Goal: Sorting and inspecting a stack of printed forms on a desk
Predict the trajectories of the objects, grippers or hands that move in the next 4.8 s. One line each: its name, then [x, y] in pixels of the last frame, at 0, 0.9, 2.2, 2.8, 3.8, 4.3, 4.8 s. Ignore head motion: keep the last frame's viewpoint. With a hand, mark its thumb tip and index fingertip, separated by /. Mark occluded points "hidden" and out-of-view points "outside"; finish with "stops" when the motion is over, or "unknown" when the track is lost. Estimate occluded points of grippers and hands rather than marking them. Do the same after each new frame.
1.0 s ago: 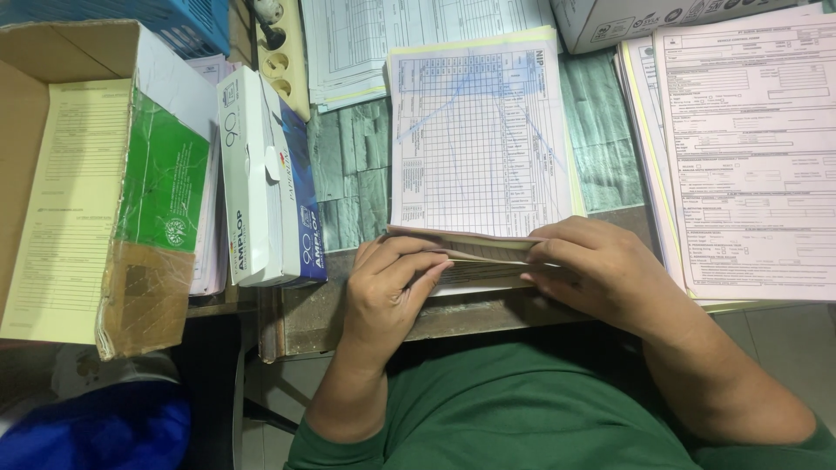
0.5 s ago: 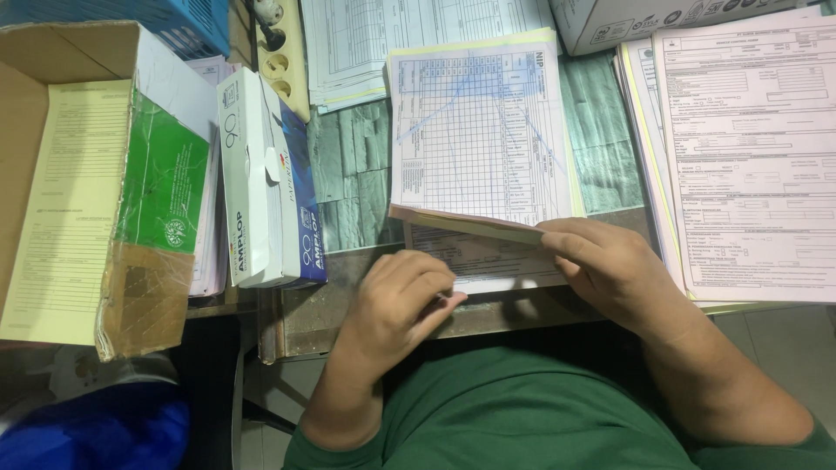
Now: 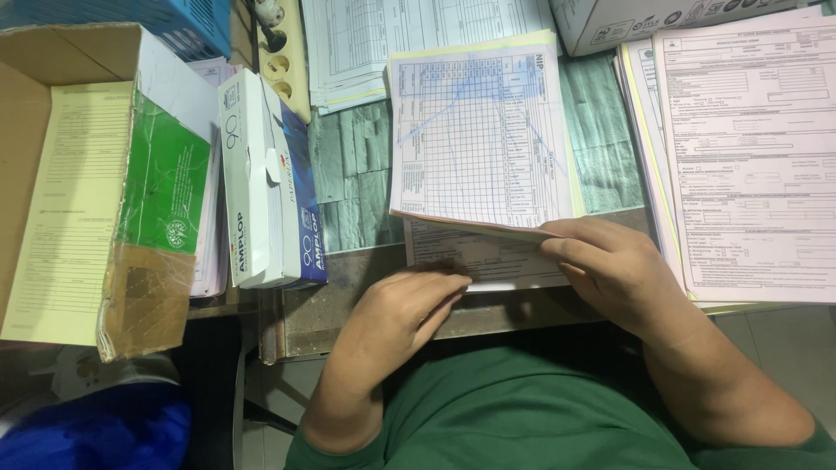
left hand: [454, 299]/[472, 280] [451, 278]/[454, 269] [457, 285]/[452, 278] [455, 273]/[453, 273] [457, 276]/[456, 273] [458, 274]/[453, 257] [452, 267]/[450, 266]
right hand: [561, 248]/[540, 248] [538, 275]/[529, 265] [547, 259]/[536, 247] [555, 256]/[539, 253] [550, 256]/[541, 254] [543, 260]/[532, 251] [552, 256]/[538, 253]

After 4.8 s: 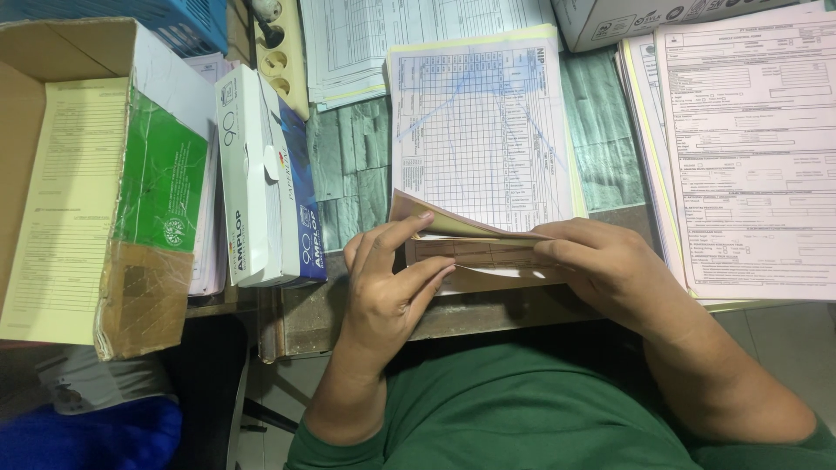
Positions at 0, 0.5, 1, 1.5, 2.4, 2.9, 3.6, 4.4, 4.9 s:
bundle of forms with blue-smudged grid top sheet: [481, 145] [482, 144] [481, 144] [479, 207] [494, 56] [520, 106] [519, 141] [794, 149] [748, 142]
left hand: [451, 265]/[449, 264] [453, 267]/[449, 265] [444, 257]/[440, 253] [340, 244]/[418, 220] [366, 227]/[348, 181] [418, 179]/[336, 140] [426, 207]/[413, 146] [452, 244]/[462, 220] [413, 214]/[395, 174]
right hand: [552, 254]/[538, 251] [537, 264]/[532, 257] [547, 258]/[532, 246] [575, 325]/[561, 313] [626, 178]/[650, 108] [624, 144]/[696, 84] [641, 195]/[648, 112] outside outside

